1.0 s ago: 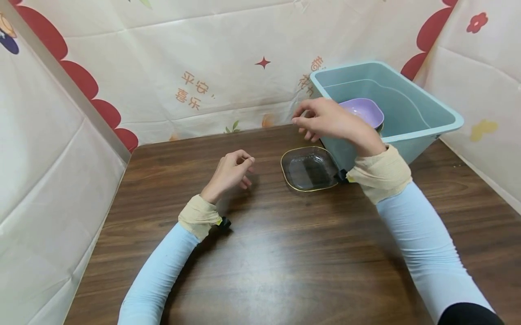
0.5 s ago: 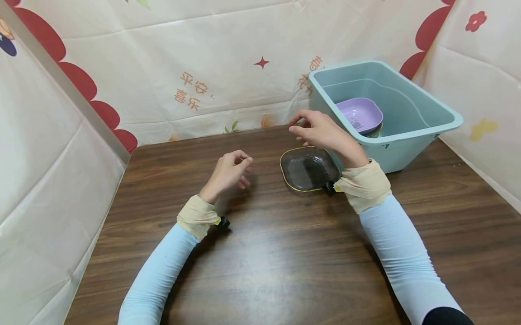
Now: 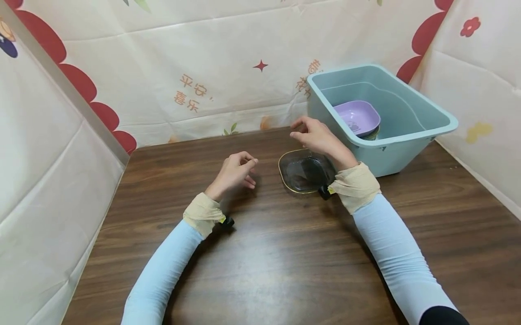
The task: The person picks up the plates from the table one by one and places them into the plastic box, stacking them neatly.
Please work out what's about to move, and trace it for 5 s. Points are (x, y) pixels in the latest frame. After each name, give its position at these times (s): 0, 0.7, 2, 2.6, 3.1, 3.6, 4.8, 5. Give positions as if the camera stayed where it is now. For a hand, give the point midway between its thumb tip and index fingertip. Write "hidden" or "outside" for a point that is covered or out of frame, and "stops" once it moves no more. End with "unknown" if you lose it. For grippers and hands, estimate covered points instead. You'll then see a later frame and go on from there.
clear gold-rimmed plate: (307, 172) (309, 171) (280, 169) (264, 159) (265, 156) (265, 155) (269, 151) (273, 146)
left hand: (266, 162) (294, 166) (264, 164) (249, 156) (250, 155) (250, 152) (249, 144) (248, 143)
right hand: (299, 131) (305, 125) (304, 128) (296, 134) (287, 143) (287, 146) (291, 139) (294, 136)

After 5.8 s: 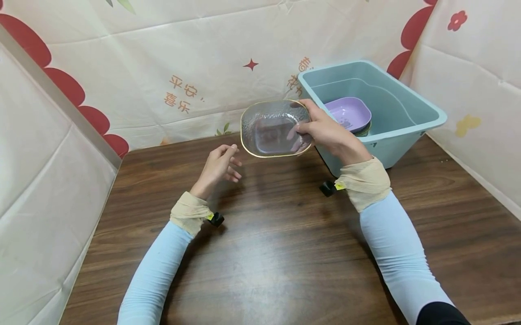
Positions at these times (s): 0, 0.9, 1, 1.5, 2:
clear gold-rimmed plate: (277, 129) (307, 103) (310, 102) (332, 87) (356, 51)
right hand: (302, 115) (335, 92) (338, 90) (360, 75) (386, 41)

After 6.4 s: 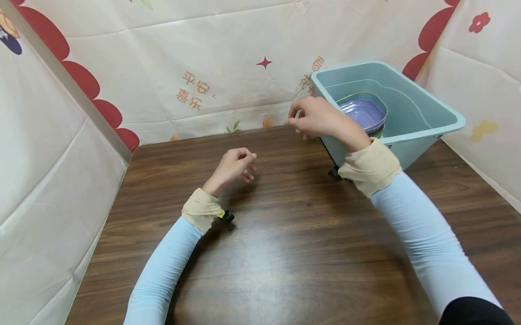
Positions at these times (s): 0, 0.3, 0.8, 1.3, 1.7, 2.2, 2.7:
right hand: (295, 124) (292, 139) (293, 145) stops

